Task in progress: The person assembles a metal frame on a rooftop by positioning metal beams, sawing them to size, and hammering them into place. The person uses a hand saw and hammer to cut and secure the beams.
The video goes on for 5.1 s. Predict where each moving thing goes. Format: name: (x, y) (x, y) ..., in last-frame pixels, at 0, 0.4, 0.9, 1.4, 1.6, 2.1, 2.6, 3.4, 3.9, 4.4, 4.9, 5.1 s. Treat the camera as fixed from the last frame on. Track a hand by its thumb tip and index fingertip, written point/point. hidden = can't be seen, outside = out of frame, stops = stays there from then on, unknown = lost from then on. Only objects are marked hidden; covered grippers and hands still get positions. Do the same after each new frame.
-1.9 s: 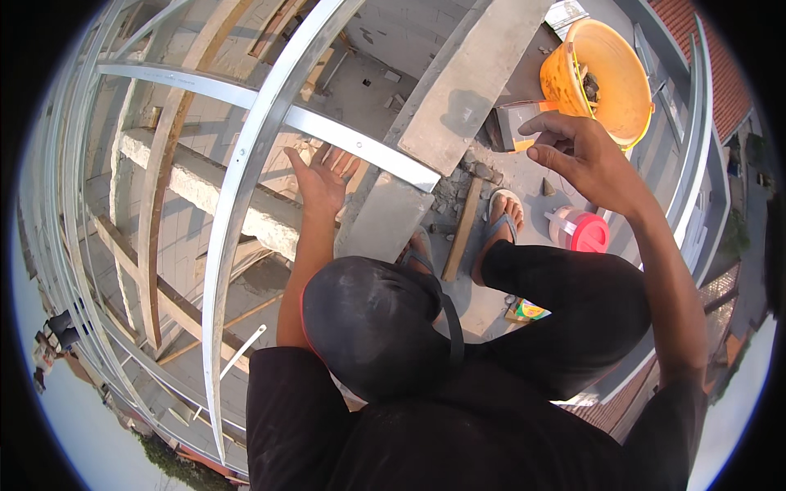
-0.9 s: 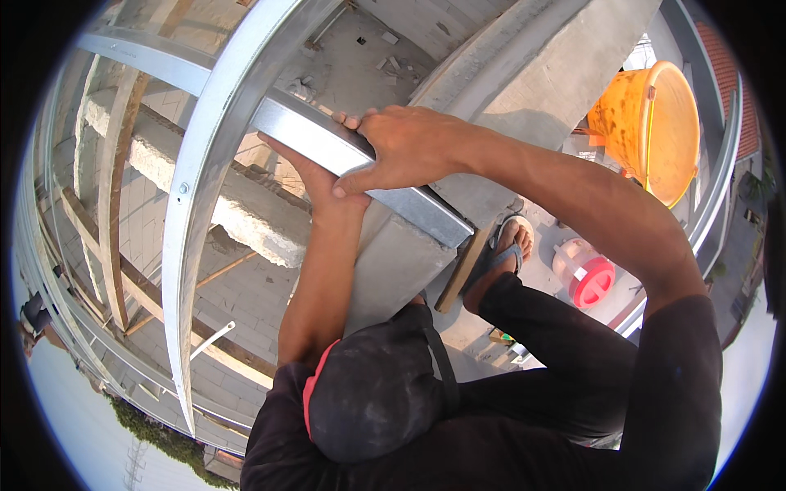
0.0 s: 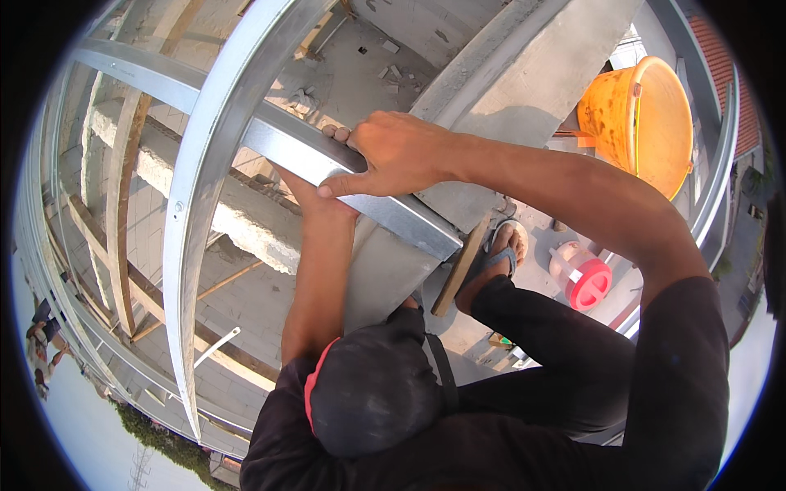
left hand: (262, 143)/(309, 129) (255, 144)/(313, 135) (269, 138)/(315, 134) (258, 145)/(311, 132) (272, 141)/(317, 134) (272, 142)/(319, 142) (274, 136)/(320, 140) (267, 147)/(308, 151) (266, 158)/(296, 165) (269, 168)/(298, 173) (250, 179)/(319, 164) (247, 218)/(319, 185)
right hand: (323, 196)/(372, 159) (325, 200)/(352, 157) (339, 193)/(375, 166) (337, 184)/(366, 162) (368, 135)/(393, 118) (391, 109)/(410, 90) (395, 109)/(416, 97) (391, 120)/(408, 106) (392, 117)/(408, 96) (397, 114)/(409, 94) (404, 106)/(414, 86) (402, 106)/(410, 85)

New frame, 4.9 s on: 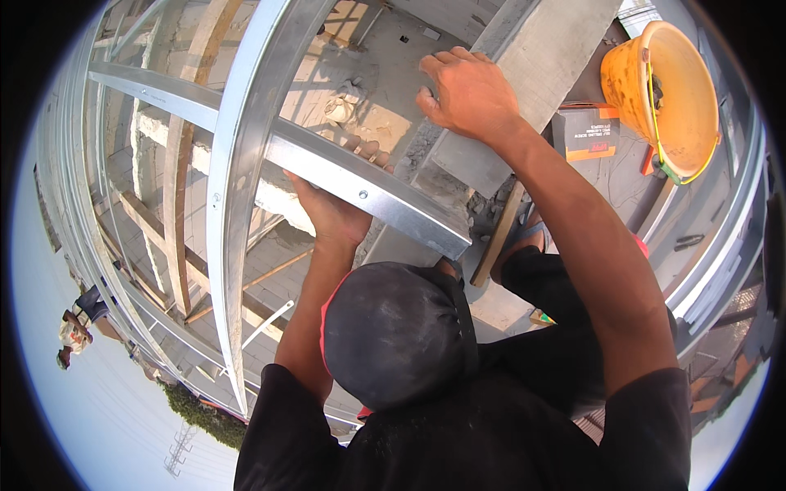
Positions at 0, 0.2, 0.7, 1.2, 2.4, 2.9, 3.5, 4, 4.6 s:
hand saw with orange handle: (650, 161) (650, 161) (650, 161) (650, 161) (650, 161) (650, 161) (650, 161) (650, 161) (668, 166)
left hand: (299, 158)/(358, 143) (297, 189)/(361, 162) (357, 169)/(368, 151) (355, 169)/(379, 156) (352, 159)/(359, 142) (346, 184)/(349, 157) (344, 171)/(348, 151) (330, 214)/(334, 187) (359, 201)/(354, 174)
right hand: (425, 89)/(433, 71) (422, 89)/(429, 71) (671, 257)/(664, 234) (630, 404)/(641, 375) (575, 434)/(626, 417) (564, 421)/(608, 408) (684, 275)/(676, 260) (654, 164)/(654, 162) (674, 154)/(671, 153)

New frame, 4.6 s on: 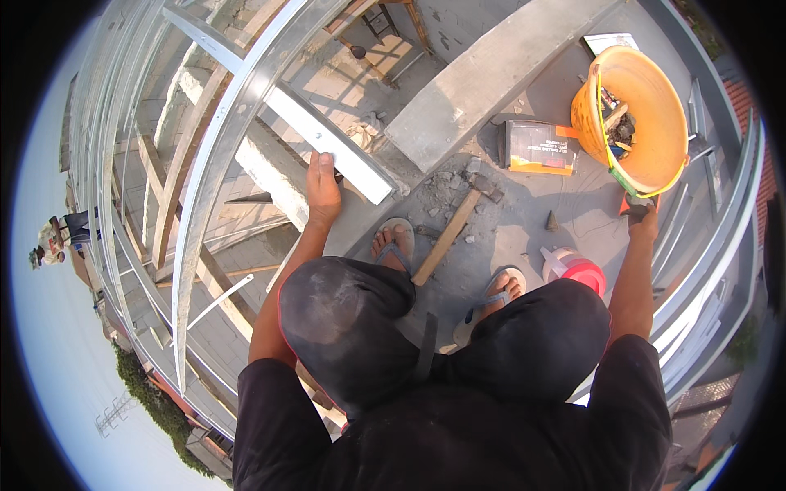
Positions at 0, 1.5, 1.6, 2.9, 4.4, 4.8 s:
hand saw with orange handle: (635, 203) (735, 383) (740, 385) (479, 240) (423, 198) (424, 200)
left hand: (324, 151)/(330, 140) (360, 118)/(340, 133) (354, 122)/(337, 136) (333, 120)/(321, 151) stops
right hand: (648, 203)/(646, 204) (703, 454)/(701, 447) (706, 449)/(703, 443) (487, 269)/(496, 261) (462, 248)/(468, 238) (470, 248)/(479, 240)

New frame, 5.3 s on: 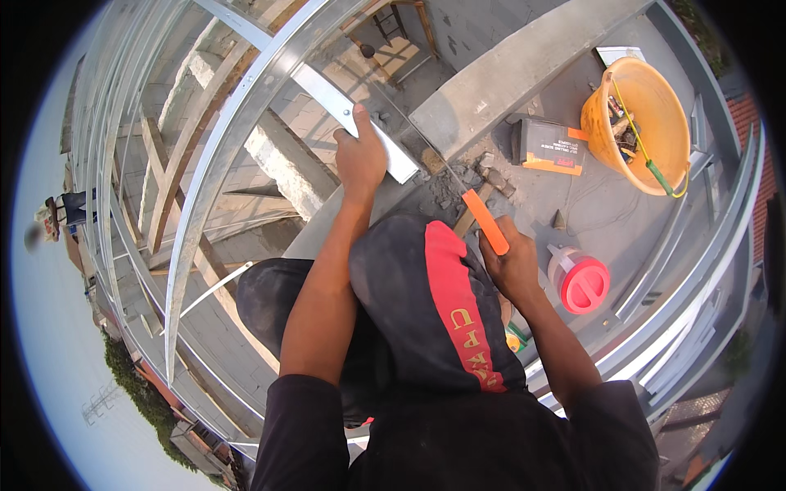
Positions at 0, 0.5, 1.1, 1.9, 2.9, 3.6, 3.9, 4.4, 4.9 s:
hand saw with orange handle: (450, 172) (474, 197) (444, 160) (453, 165) (440, 180) (437, 166) (473, 198) (461, 173) (455, 164)
right hand: (482, 240)/(495, 235) (502, 256)/(512, 252) (488, 224)/(497, 220) (496, 227)/(499, 223) (484, 244)/(489, 232) (481, 234)/(487, 229) (505, 262)/(514, 256) (496, 233)/(502, 226) (493, 223)/(496, 217)

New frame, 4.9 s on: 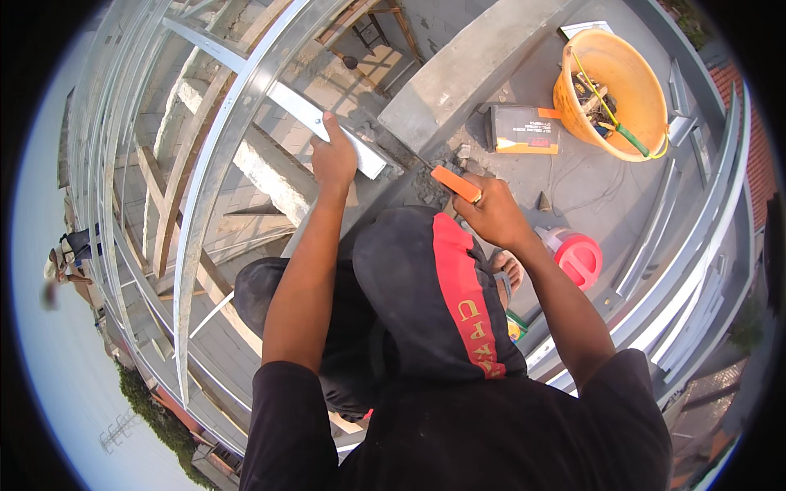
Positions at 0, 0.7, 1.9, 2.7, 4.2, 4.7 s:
hand saw with orange handle: (420, 160) (457, 213) (436, 186) (440, 196) (420, 163) (411, 164)
right hand: (464, 209)/(467, 204) (495, 281)/(494, 264) (494, 254)/(500, 251) (497, 259)/(500, 255) (465, 209)/(471, 205) (443, 211)/(448, 209)

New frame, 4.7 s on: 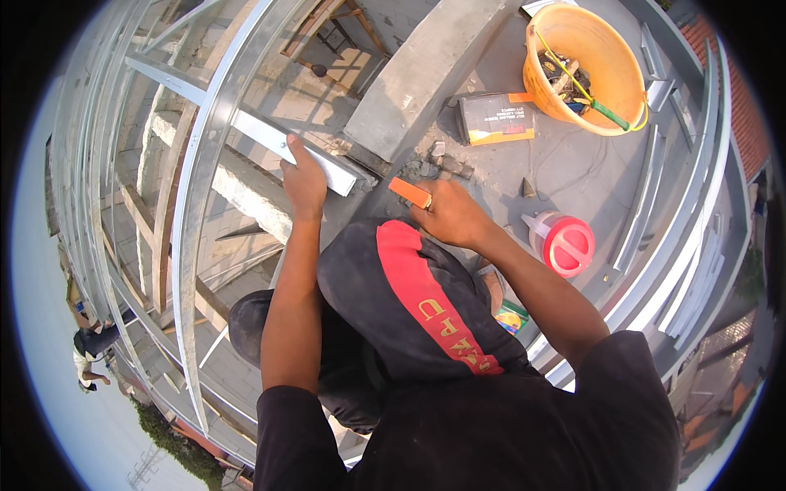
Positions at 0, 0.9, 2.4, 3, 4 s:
hand saw with orange handle: (378, 177) (504, 187) (620, 170) stops
hammer with wooden handle: (446, 173) (446, 173) (455, 201) (417, 222) (286, 76)
steel chisel: hidden hidden (421, 219) (420, 223) (325, 146)
left hand: (293, 137)/(292, 158) (290, 139)/(290, 163) (471, 223)/(476, 241) (425, 228)/(415, 231) (321, 133)/(331, 143)
right hand: (422, 216)/(428, 212) (595, 344)/(599, 342) (461, 198)/(470, 197) (521, 195)/(533, 188) (333, 74)/(340, 69)

